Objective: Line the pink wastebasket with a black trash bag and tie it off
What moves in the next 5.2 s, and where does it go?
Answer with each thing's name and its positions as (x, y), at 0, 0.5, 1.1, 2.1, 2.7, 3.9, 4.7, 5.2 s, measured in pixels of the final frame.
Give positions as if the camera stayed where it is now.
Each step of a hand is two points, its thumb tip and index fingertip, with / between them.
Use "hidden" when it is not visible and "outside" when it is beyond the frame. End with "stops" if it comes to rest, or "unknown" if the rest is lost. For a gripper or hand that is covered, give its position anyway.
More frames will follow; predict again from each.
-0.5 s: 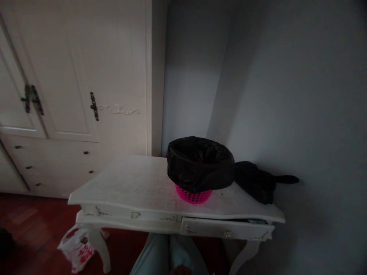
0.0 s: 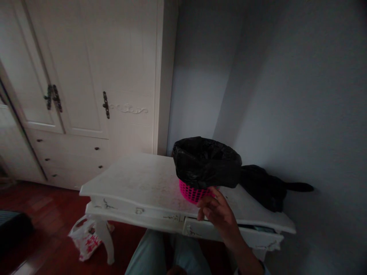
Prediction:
pink plastic wastebasket: (199, 183) (199, 183) (198, 174) (214, 172) (214, 175) (217, 177) (219, 176) (215, 175)
black trash bag: (206, 162) (205, 154) (205, 153) (203, 149) (192, 145) (200, 144) (196, 146) (200, 101)
right hand: (207, 208)/(208, 186) (213, 180)/(212, 157) (225, 173)/(231, 165) (239, 140)/(236, 139) (195, 146)/(189, 150) (207, 124)/(202, 122) (210, 154)/(204, 151) (203, 56)/(205, 51)

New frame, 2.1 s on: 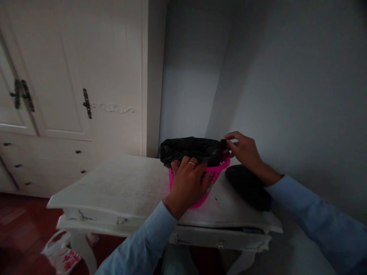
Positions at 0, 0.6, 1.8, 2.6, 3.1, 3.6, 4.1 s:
black trash bag: (192, 150) (178, 147) (189, 146) (183, 147) (184, 99) (99, 123) (120, 179)
left hand: (208, 173)/(206, 166) (198, 172)/(205, 171) (200, 173)/(206, 174) (196, 179)/(202, 166) (186, 179)/(189, 164) (107, 177)/(116, 172) (100, 198)/(91, 193)
right hand: (226, 141)/(224, 139) (179, 149)/(172, 153) (195, 125)/(190, 122) (196, 157)/(190, 154) (185, 49)/(185, 42) (103, 145)/(95, 146) (125, 185)/(106, 186)

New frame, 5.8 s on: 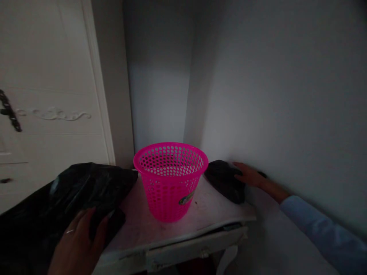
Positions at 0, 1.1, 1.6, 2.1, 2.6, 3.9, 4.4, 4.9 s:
black trash bag: (72, 206) outside stops
black trash bag: (227, 180) (221, 108) (168, 123) (170, 131) (175, 139) (179, 162) stops
right hand: (236, 174)/(230, 165) (225, 65)/(226, 63) (178, 90)/(179, 83) (187, 98)/(187, 92) (194, 112)/(194, 108) (180, 151)/(174, 139) (178, 150)/(174, 138) (178, 148)/(177, 137)

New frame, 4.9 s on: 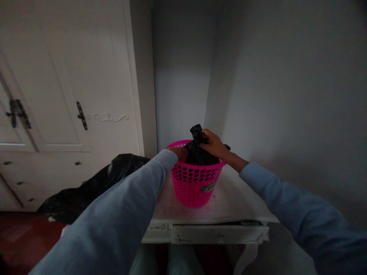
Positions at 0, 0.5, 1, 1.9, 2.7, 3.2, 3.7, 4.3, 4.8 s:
pink plastic wastebasket: (196, 177) (196, 177) (188, 175) (185, 178) stops
black trash bag: (200, 153) (200, 151) (190, 155) (187, 150) (189, 155) (191, 148) (185, 146) (186, 149) (187, 169)
right hand: (199, 144)/(198, 135) (198, 142)/(203, 141) (199, 148)/(195, 140) (210, 147)/(209, 144) (197, 148)/(193, 145) (208, 141)/(210, 141) (229, 148)/(232, 139) (210, 143)/(203, 142) (231, 184)/(218, 182)

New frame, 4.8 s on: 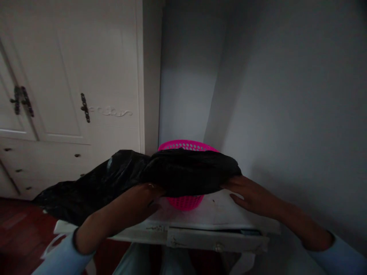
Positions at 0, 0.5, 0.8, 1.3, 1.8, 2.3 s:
black trash bag: (189, 172) (191, 171) (191, 162) (192, 169) (192, 175) (193, 177)
left hand: (158, 204)/(170, 198) (172, 150)/(169, 150) (172, 136)/(169, 140) unknown
right hand: (235, 191)/(221, 188) (221, 154)/(219, 155) (213, 138)/(213, 141) unknown

